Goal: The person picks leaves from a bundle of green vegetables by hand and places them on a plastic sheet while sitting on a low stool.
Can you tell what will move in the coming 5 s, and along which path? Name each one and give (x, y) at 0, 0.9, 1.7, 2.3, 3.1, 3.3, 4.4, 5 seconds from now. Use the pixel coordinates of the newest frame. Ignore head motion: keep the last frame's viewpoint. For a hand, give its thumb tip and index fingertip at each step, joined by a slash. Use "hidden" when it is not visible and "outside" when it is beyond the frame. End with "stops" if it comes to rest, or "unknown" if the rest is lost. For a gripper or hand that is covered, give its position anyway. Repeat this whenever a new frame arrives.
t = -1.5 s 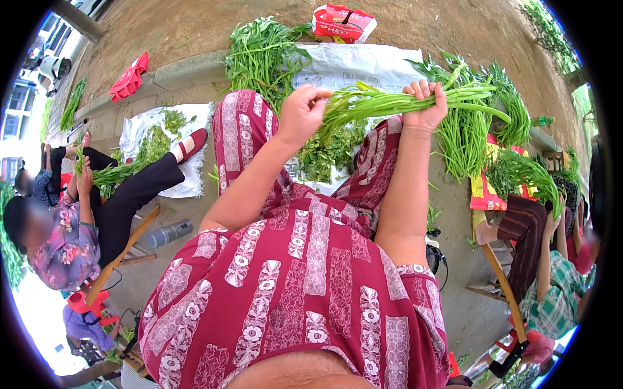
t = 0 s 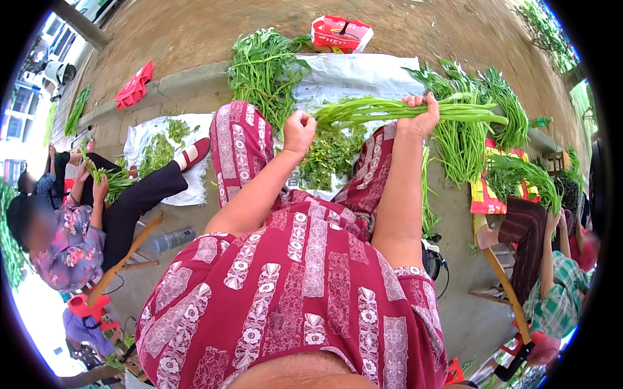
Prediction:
bundle of green water spinach stalks: (407, 110) (388, 110) (298, 89) (265, 74) (273, 77) stops
left hand: (311, 120)/(309, 123) (341, 113)/(333, 96) (302, 72)/(308, 75) (244, 48)/(250, 58) (245, 56)/(252, 64) (244, 55)/(252, 63) (234, 57)/(243, 63) (231, 59)/(240, 65)
right hand: (430, 94)/(425, 101) (410, 86)/(408, 92) (303, 99)/(305, 97) (353, 146)/(348, 151) (321, 115)/(316, 117) (317, 121)/(312, 123) (326, 155)/(320, 152) (352, 131)/(353, 132)

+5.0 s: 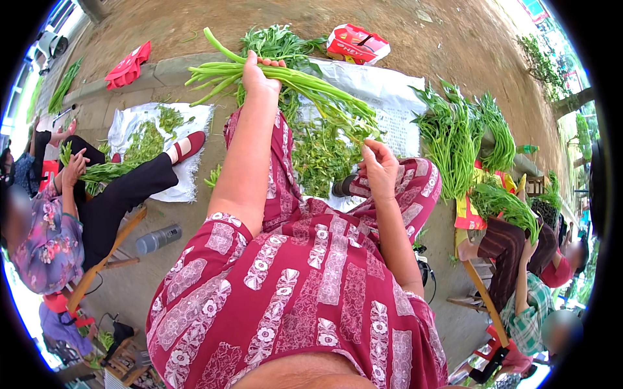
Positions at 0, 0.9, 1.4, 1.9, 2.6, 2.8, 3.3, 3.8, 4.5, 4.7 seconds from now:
bundle of green water spinach stalks: (286, 77) (287, 78) (282, 75) (282, 75) (270, 76) (283, 76) (278, 77) (282, 79) (274, 77) (272, 76)
left hand: (248, 53)/(258, 60) (257, 50)/(264, 59) (245, 51)/(254, 59) (247, 49)/(256, 58) (236, 50)/(246, 59) (250, 48)/(258, 58) (247, 51)/(254, 60) (262, 49)/(267, 60) (253, 47)/(258, 58) (248, 48)/(254, 58)
right hand: (366, 145)/(365, 145) (351, 143)/(350, 145) (363, 152)/(360, 149) (344, 183)/(329, 175) (274, 354)/(271, 363) (344, 380)/(363, 376) (347, 129)/(346, 123) (331, 132)/(333, 131) (360, 140)/(346, 147) (362, 151)/(350, 155)

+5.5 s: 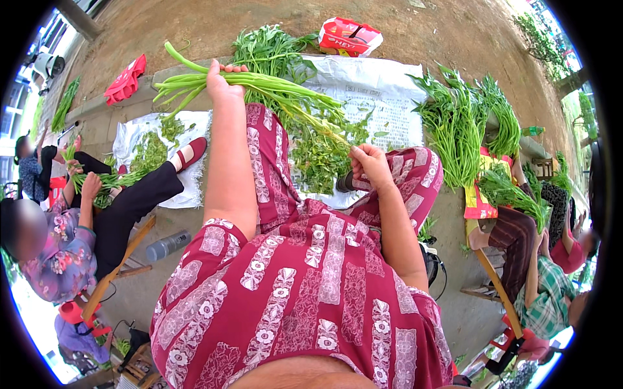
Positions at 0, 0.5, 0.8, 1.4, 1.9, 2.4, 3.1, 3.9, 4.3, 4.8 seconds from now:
bundle of green water spinach stalks: (255, 82) (256, 82) (257, 82) (266, 82) (260, 83) (261, 82) (265, 83) (275, 84) (269, 85) (262, 82)
left hand: (212, 61)/(221, 67) (212, 66)/(221, 71) (214, 66)/(223, 71) (224, 63)/(233, 69) (227, 61)/(234, 68) (220, 65)/(229, 71) (226, 64)/(234, 70) (235, 60)/(242, 67) (231, 59)/(238, 66) (222, 63)/(231, 69)
right hand: (354, 148)/(352, 156) (377, 143)/(375, 139) (369, 137)/(372, 138) (349, 134)/(352, 135) (359, 139)/(356, 142) (385, 134)/(379, 130) (371, 134)/(372, 132) (346, 135)/(346, 135) (357, 137)/(357, 136) (380, 134)/(377, 133)

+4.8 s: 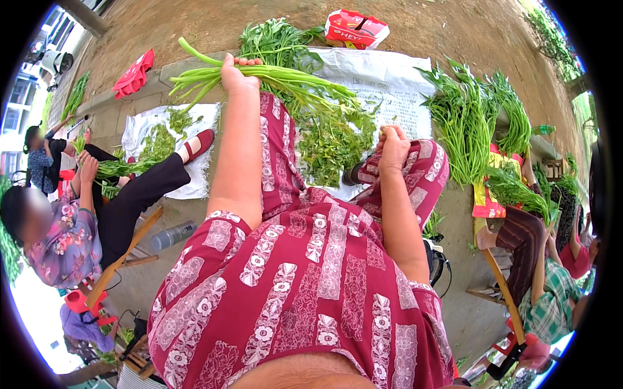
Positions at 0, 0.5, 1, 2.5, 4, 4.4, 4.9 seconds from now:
bundle of green water spinach stalks: (267, 74) (264, 74) (270, 74) (268, 74) (262, 75) (252, 76) (259, 77)
left hand: (227, 55)/(235, 61) (220, 60)/(231, 65) (227, 56)/(237, 61) (227, 56)/(236, 61) (222, 57)/(232, 63) (211, 62)/(220, 67) (220, 61)/(227, 66)
right hand: (386, 127)/(383, 126) (378, 125)/(380, 125) (351, 136)/(353, 131) (361, 131)/(361, 130) (364, 137)/(357, 137) (360, 139)/(358, 138) (366, 133)/(364, 134)

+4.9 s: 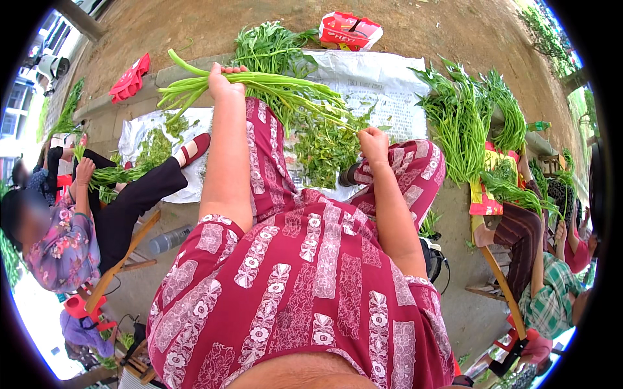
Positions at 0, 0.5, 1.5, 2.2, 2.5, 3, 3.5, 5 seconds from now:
bundle of green water spinach stalks: (253, 80) (252, 79) (260, 79) (257, 80) (257, 79) (253, 79) (266, 77) (268, 77)
left hand: (214, 65)/(222, 70) (215, 65)/(223, 70) (220, 60)/(228, 67) (218, 61)/(226, 67) (219, 62)/(227, 68) (214, 66)/(223, 70) (222, 63)/(231, 68) (226, 60)/(234, 66)
right hand: (361, 133)/(359, 135) (369, 129)/(371, 125) (342, 145)/(336, 140) (346, 138)/(347, 140) (352, 134)/(351, 137) (366, 124)/(368, 123) (326, 146)/(330, 135) (332, 137)/(331, 140)

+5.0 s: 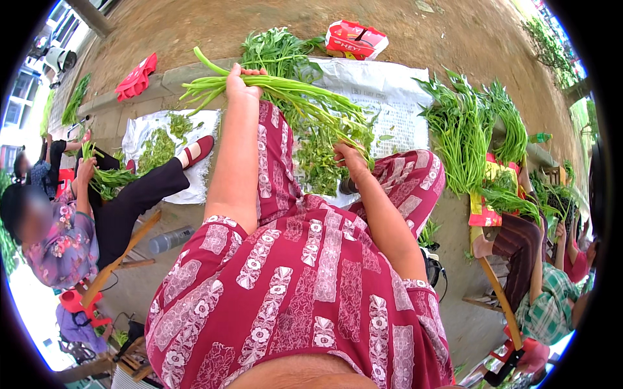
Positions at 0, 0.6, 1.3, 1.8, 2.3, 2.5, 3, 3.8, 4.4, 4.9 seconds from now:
bundle of green water spinach stalks: (274, 84) (254, 86) (280, 82) (288, 84) (290, 85) (282, 83) (305, 81) (335, 113) (361, 114) (382, 103)
left hand: (233, 64)/(241, 71) (221, 68)/(229, 74) (265, 58)/(268, 65) (276, 58)/(278, 66) (278, 59)/(279, 66) (268, 58)/(269, 64) (319, 66)/(317, 73) (355, 118)/(355, 107) (308, 108)/(308, 100) (312, 107)/(313, 106)
right hand: (335, 145)/(334, 148) (335, 162)/(335, 166) (320, 121)/(330, 120) (330, 128)/(332, 127) (342, 129)/(344, 121) (362, 135)/(364, 130) (364, 129)/(372, 115) (328, 129)/(325, 112) (352, 110)/(351, 105) (391, 82)/(388, 80)

